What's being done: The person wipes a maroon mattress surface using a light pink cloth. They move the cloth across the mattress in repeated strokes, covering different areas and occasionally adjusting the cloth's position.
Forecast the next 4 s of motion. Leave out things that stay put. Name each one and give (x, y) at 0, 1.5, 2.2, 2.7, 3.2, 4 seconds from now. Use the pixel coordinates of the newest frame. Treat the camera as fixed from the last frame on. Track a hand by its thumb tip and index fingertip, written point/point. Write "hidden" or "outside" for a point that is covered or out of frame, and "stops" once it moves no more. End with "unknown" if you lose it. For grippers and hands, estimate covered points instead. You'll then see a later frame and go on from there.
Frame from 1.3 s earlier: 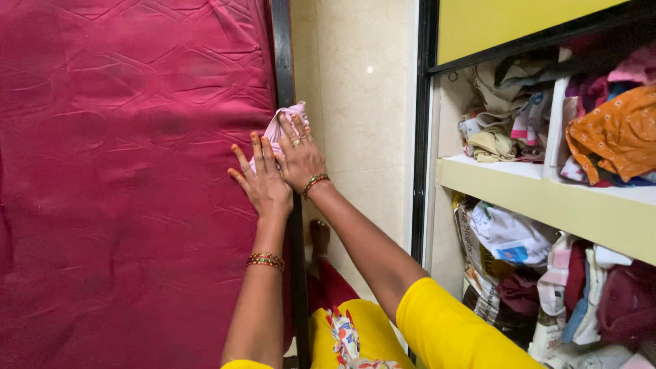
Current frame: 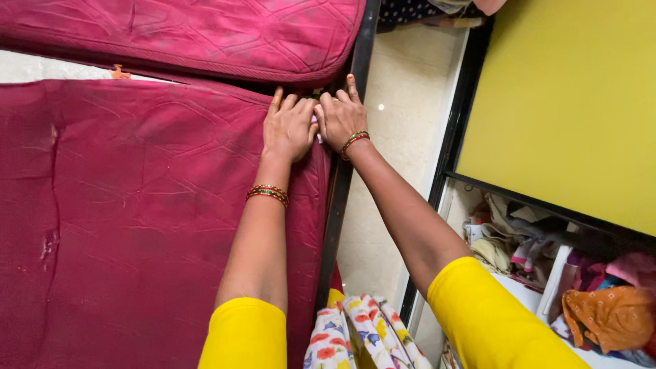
light pink cloth: (317, 127) (353, 122) (322, 108) (320, 167) (367, 196) (320, 252)
left hand: (317, 124)/(313, 107) (375, 237)/(365, 212) (383, 305)/(377, 299) (307, 201)/(306, 177) (363, 219)/(362, 202) (317, 269)/(315, 262)
right hand: (316, 108)/(326, 108) (352, 142)/(359, 114) (339, 127)/(330, 98) (324, 207)/(314, 190) (390, 204)/(380, 190) (341, 262)/(333, 252)

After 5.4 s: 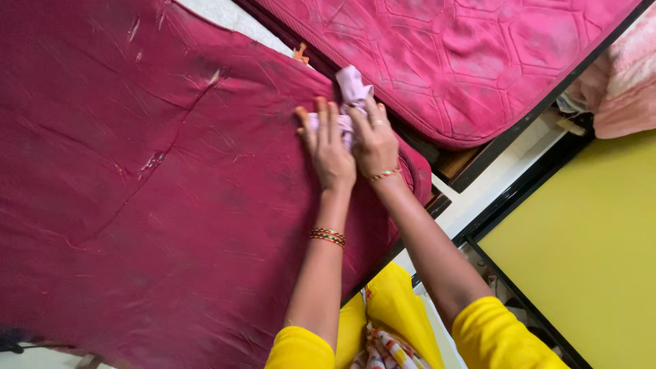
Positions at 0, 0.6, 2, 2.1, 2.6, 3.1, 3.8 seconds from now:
light pink cloth: (346, 108) (212, 138) (165, 227) (163, 220) (348, 26) (373, 3) (372, 6)
maroon mattress cover: (164, 184) (164, 184) (164, 184) (164, 184) (164, 184) (136, 191) (158, 173)
left hand: (340, 133)/(331, 106) (226, 184)/(191, 177) (202, 251)/(180, 257) (203, 240)/(174, 249) (260, 95)/(238, 65) (194, 3)/(187, 0) outside
right hand: (354, 126)/(351, 106) (211, 175)/(187, 156) (188, 245)/(160, 232) (187, 233)/(166, 224) (369, 38)/(378, 28) (383, 41)/(394, 31) (380, 44)/(393, 31)

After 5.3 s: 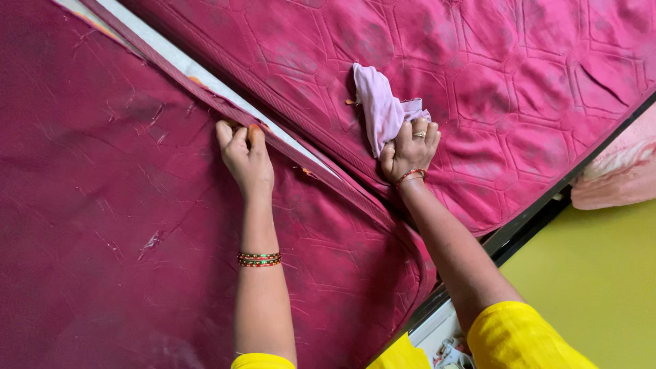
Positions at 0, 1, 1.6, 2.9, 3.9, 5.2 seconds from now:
light pink cloth: (383, 110) (382, 110) (381, 110) (392, 100) (283, 254) (422, 349)
maroon mattress cover: (154, 231) (154, 228) (182, 243) (170, 247) stops
left hand: (256, 129)/(255, 137) (305, 147)/(296, 136) (176, 79)/(176, 75) (390, 237)/(359, 213) (308, 284)/(285, 269) (407, 365)/(418, 352)
right hand: (389, 145)/(403, 131) (389, 144)/(402, 130) (389, 144)/(403, 133) (399, 138)/(412, 120) (298, 235)/(283, 213) (434, 327)/(434, 313)

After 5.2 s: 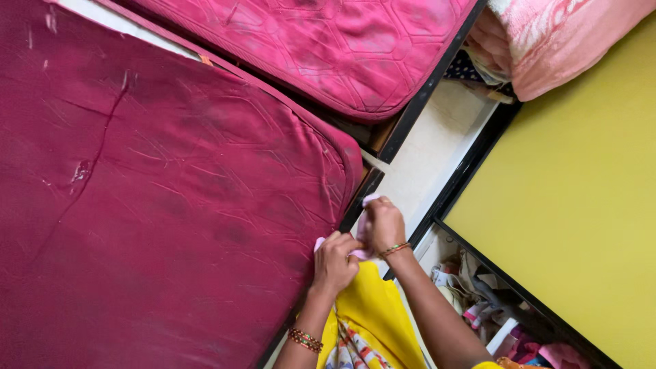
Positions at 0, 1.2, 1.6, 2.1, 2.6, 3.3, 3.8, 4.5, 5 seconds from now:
light pink cloth: (360, 231) (247, 314) (228, 237) (241, 332) (173, 307) (152, 246) (273, 167) (236, 186) (355, 202)
left hand: (346, 246)/(355, 234) (227, 331)/(243, 311) (213, 248)/(217, 227) (217, 344)/(230, 323) (163, 320)/(161, 298) (176, 286)/(143, 279) (291, 222)/(271, 195) (269, 234)/(246, 222) (337, 230)/(339, 213)
right hand: (368, 209)/(367, 197) (266, 320)/(251, 301) (242, 246)/(231, 227) (261, 340)/(253, 315) (193, 316)/(181, 305) (147, 260)/(135, 243) (283, 163)/(281, 146) (234, 208)/(227, 194) (364, 193)/(368, 190)

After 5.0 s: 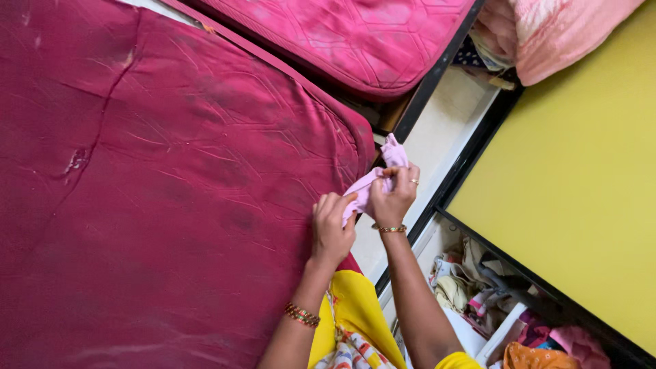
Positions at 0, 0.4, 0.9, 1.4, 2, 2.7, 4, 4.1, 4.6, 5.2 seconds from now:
light pink cloth: (371, 184) (256, 124) (258, 125) (256, 131) outside (405, 72) outside outside outside outside
left hand: (353, 214)/(355, 196) (268, 174)/(218, 137) (281, 164)/(218, 137) (281, 171)/(226, 142) outside (396, 83)/(396, 69) outside outside outside outside
right hand: (380, 176)/(384, 172) (254, 164)/(248, 121) (258, 167)/(251, 126) (272, 170)/(263, 137) outside (422, 77)/(417, 57) outside outside outside outside

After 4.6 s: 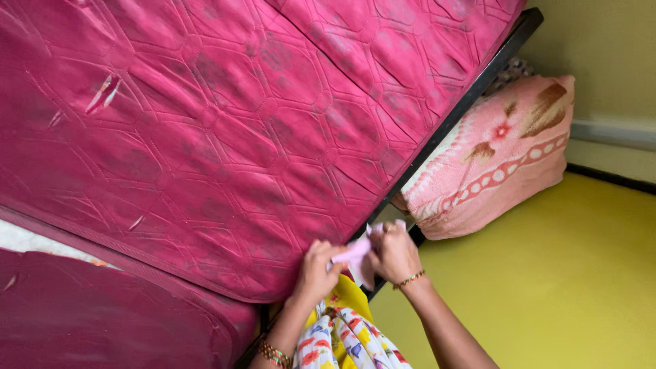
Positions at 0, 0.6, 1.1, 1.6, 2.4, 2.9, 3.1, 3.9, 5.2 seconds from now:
light pink cloth: (358, 254) (361, 96) (406, 174) (287, 32) (289, 39) (289, 35) (281, 29) (500, 27) (506, 62)
left hand: (345, 264)/(349, 248) (340, 162)/(349, 148) (363, 197)/(374, 191) (321, 111)/(281, 64) (323, 102)/(284, 67) (316, 112)/(283, 66) (311, 98)/(266, 60) (473, 85)/(473, 80) (486, 102)/(489, 96)
right hand: (371, 249)/(370, 236) (360, 108)/(364, 83) (424, 166)/(428, 158) (287, 80)/(290, 34) (290, 82)/(296, 37) (289, 80)/(294, 36) (283, 19)/outside (535, 7)/outside (538, 32)/outside

